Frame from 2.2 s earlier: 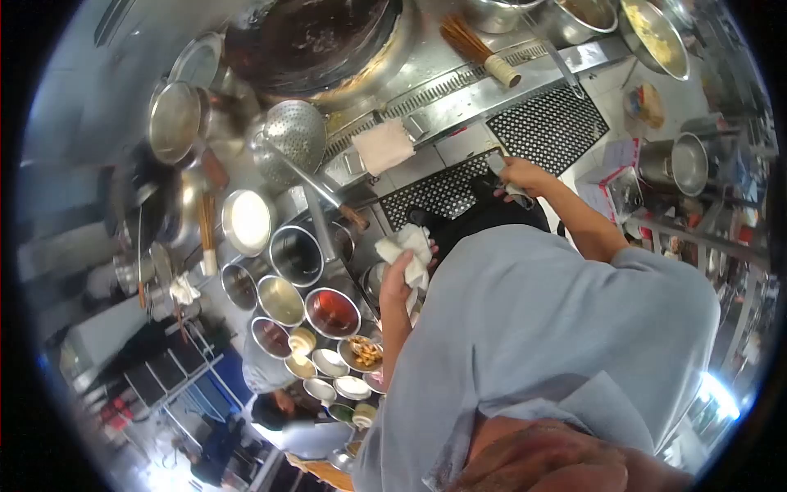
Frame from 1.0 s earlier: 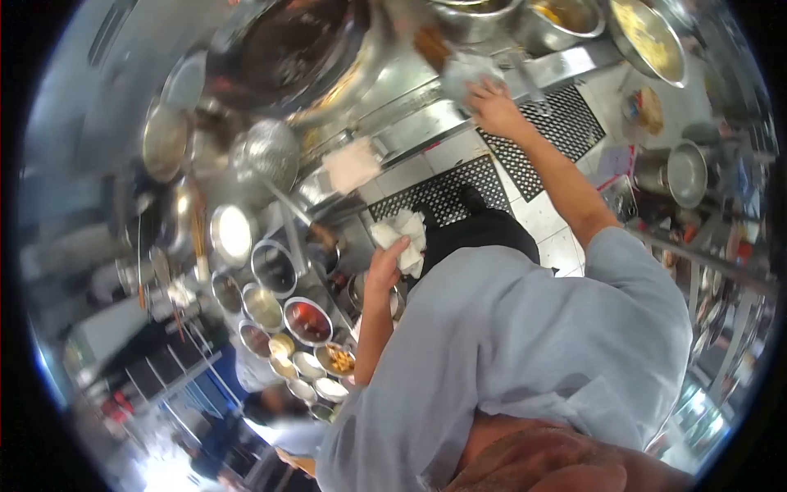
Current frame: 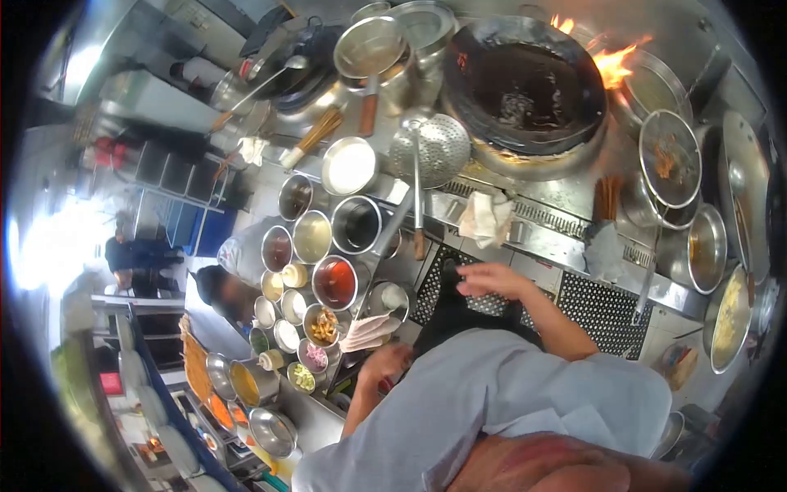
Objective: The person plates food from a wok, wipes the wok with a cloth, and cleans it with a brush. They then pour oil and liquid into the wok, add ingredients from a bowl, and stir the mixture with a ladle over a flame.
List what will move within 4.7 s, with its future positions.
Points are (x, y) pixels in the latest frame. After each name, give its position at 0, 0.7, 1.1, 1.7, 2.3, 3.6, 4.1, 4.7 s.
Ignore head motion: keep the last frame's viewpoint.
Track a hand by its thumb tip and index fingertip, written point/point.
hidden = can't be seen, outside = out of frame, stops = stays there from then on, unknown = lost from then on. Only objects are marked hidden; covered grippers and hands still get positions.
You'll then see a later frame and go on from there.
mesh strainer with wooden handle: (370, 48) (359, 40) (316, 7) (308, 32) (315, 31) (343, 36) (349, 32) (369, 53)
long steel ladle: (417, 182) (430, 154) (411, 69) (398, 52) (385, 65) (388, 78) (392, 67) (400, 63)
fried golden food pieces: hidden (363, 69) (363, 69) (363, 69) (360, 71) (361, 63) (369, 51) (374, 48)
left hand: (410, 354)/(413, 344) (358, 103)/(362, 104) (308, 96)/(307, 96) (300, 123)/(300, 121) (300, 124)/(301, 120) (319, 121)/(313, 115) (331, 120)/(327, 116) (355, 111)/(359, 112)
right hand: (473, 278)/(466, 271) (429, 231)/(433, 231) (436, 113)/(439, 98) (421, 67)/(424, 66) (373, 57)/(377, 63) (397, 78)/(385, 86) (401, 73)/(389, 81) (405, 106)/(410, 98)

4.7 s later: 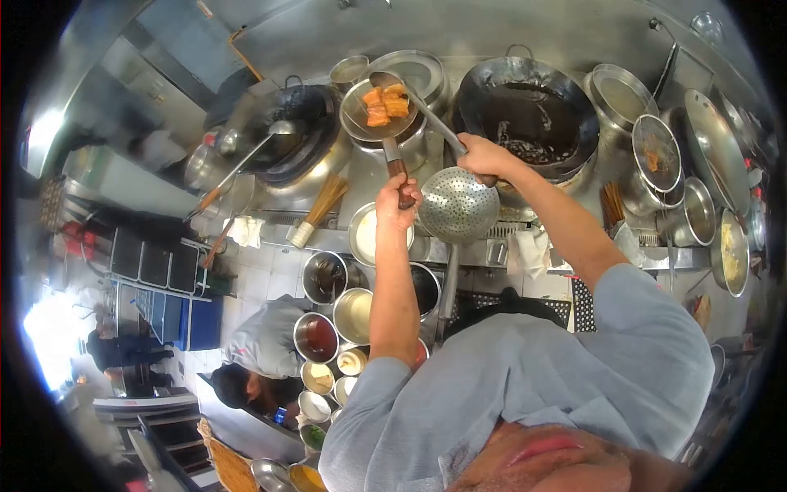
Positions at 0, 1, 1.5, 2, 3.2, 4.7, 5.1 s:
mesh strainer with wooden handle: (379, 109) (381, 110) (381, 110) (381, 110) (381, 110) (379, 109) (368, 138)
long steel ladle: (430, 118) (488, 228) (474, 228) stops
wire sieve with metal handle: (657, 154) (657, 154) (657, 154) (657, 121) (658, 159) hidden hidden
fried golden food pieces: (385, 105) (388, 104) (388, 104) (388, 104) (388, 104) (384, 99) (380, 129)
left hand: (402, 174)/(404, 175) (378, 200)/(391, 200) (469, 261)/(474, 261) (575, 303)/(575, 302) (471, 390)/(470, 392) outside (291, 490)/outside
right hand: (461, 163)/(459, 154) (510, 291)/(515, 264) (566, 273)/(570, 264) (687, 226)/(683, 219) (685, 265)/(679, 260) (414, 143)/(414, 150) (414, 169)/(410, 175)

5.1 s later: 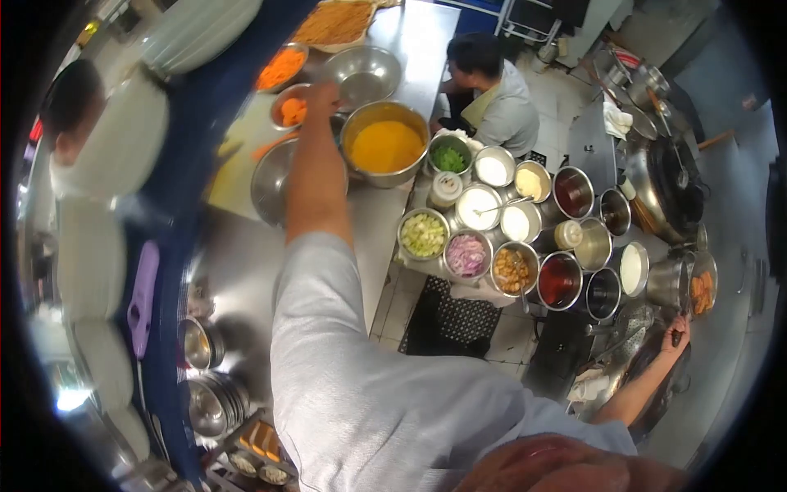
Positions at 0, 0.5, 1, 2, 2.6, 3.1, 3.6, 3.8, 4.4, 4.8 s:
mesh strainer with wooden handle: (702, 285) (701, 281) (705, 294) (677, 389) (700, 303) (693, 281) stops
small steel mixing bowl: (363, 76) (371, 73) (386, 33) (633, 400) (608, 347) (422, 62) (400, 60) (412, 73) (405, 107) (405, 107)
fried golden food pieces: (701, 292) (702, 285) (706, 297) (626, 429) (618, 403) (441, 81) (519, 155) (552, 194) (624, 308) hidden
left hand: (339, 95)/(333, 93) (345, 94)/(343, 96) (364, 66)/(366, 63) (617, 402)/(612, 396) (567, 359)/(564, 345) (411, 105)/(409, 104) (437, 67)/(438, 73) (447, 48)/(453, 54) (611, 358)/(618, 341) (600, 368)/(590, 370)
right hand: (687, 317)/(684, 314) (687, 319)/(682, 312) (683, 335)/(678, 328) (600, 469)/(611, 460) (683, 339)/(679, 350) (682, 322)/(670, 315) (708, 327)/(703, 321) (663, 329)/(657, 324) (570, 412)/(568, 405) (580, 406)/(578, 398)

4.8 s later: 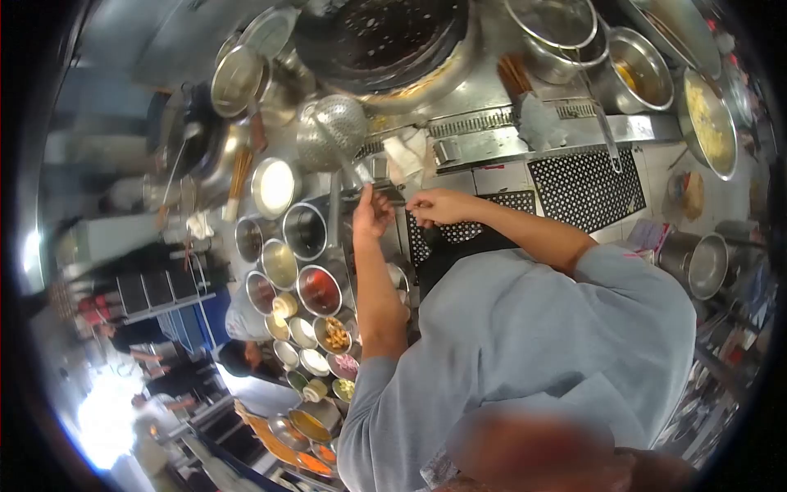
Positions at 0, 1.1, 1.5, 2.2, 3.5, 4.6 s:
long steel ladle: (344, 157) (507, 97) (512, 103) (499, 121) (541, 130) (515, 102)
large steel bowl of yellow mixture: (708, 124) (708, 124) (708, 124) (708, 124) (646, 277) outside
left hand: (368, 186)/(379, 193) (423, 243)/(417, 240) (451, 213)/(449, 212) (493, 166)/(499, 164) (626, 240)/(625, 226) (199, 40)/(197, 38)
right hand: (413, 212)/(410, 211) (506, 151)/(516, 140) (512, 155)/(529, 136) (619, 226)/(619, 222) (650, 348)/(654, 338) (510, 162)/(527, 139)

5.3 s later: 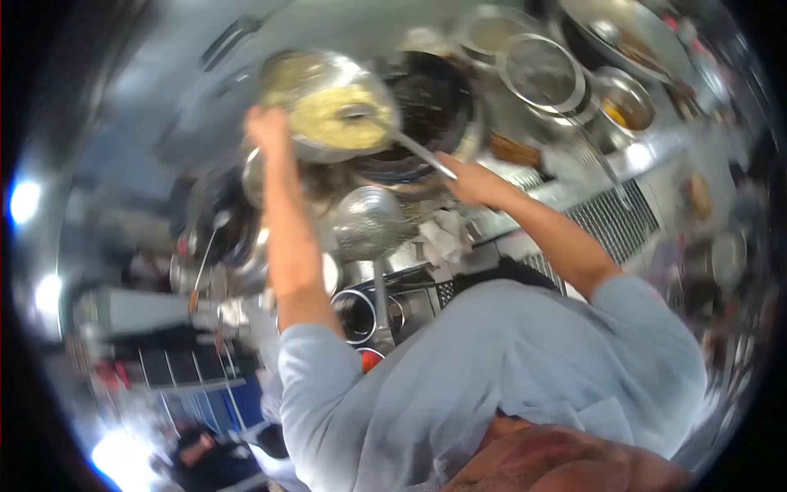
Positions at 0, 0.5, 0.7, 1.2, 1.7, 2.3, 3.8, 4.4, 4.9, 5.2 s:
gray rag: (563, 164) (554, 160) (551, 157) (561, 184) (545, 180) (557, 171) (549, 175) stops
long steel ladle: (409, 145) (493, 165) (493, 165) (493, 165) (493, 165) (493, 165) (493, 165) (489, 160) (405, 130) (401, 125)
large steel bowl of yellow mixture: (326, 106) (351, 94) (356, 97) (350, 100) (348, 105) (356, 101) (349, 104) (346, 101) (341, 98) (335, 98)
bamboo wok brush: (519, 153) (525, 152) (530, 147) (537, 145) (520, 165) (524, 169) (532, 148) stops
left hand: (272, 110)/(270, 109) (272, 109)/(267, 104) (279, 112)/(272, 106) (277, 112)/(274, 109) (275, 108)/(269, 106) (281, 104)/(274, 103) (285, 102)/(281, 101) (283, 100)/(282, 99) (282, 90)/(280, 91) (278, 89)/(275, 91)
right hand: (445, 182)/(442, 155) (561, 169)/(557, 153) (557, 178)/(557, 166) (529, 212)/(539, 189) (531, 198)/(538, 182) (557, 170)/(563, 155) (550, 186)/(566, 167) (523, 223)/(530, 217) (452, 177)/(459, 168) (446, 166)/(452, 159)

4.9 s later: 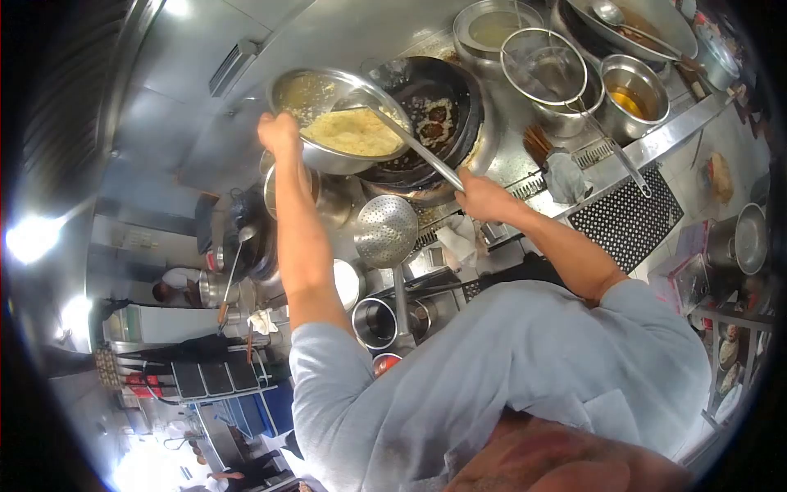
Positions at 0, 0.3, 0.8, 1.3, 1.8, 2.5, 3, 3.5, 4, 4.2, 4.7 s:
long steel ladle: (409, 140) (406, 135) (404, 149) (404, 147) (400, 139) (393, 142) (394, 137) (393, 143) (396, 136) (391, 137) (380, 133)
large steel bowl of yellow mixture: (339, 118) (334, 119) (327, 124) (330, 119) (328, 116) (324, 110) (328, 108) (328, 104) (330, 104) (325, 101) (329, 94)
left hand: (284, 115)/(282, 116) (280, 114)/(278, 116) (275, 118)/(274, 119) (276, 112)/(274, 111) (275, 103)/(272, 103) (272, 98)/(270, 98) (278, 95)/(274, 95) (279, 90)/(275, 90) (284, 88)/(279, 87) (281, 86)/(276, 85) (292, 77)/(285, 75)
right hand: (457, 186)/(464, 176) (451, 175)/(457, 166) (463, 194)/(465, 188) (471, 194)/(469, 185) (462, 191)/(463, 181) (461, 197)/(461, 187) (455, 188)/(455, 178) (450, 187)/(451, 176) (450, 182)/(449, 171) (446, 179)/(446, 168) (430, 190)/(428, 181)

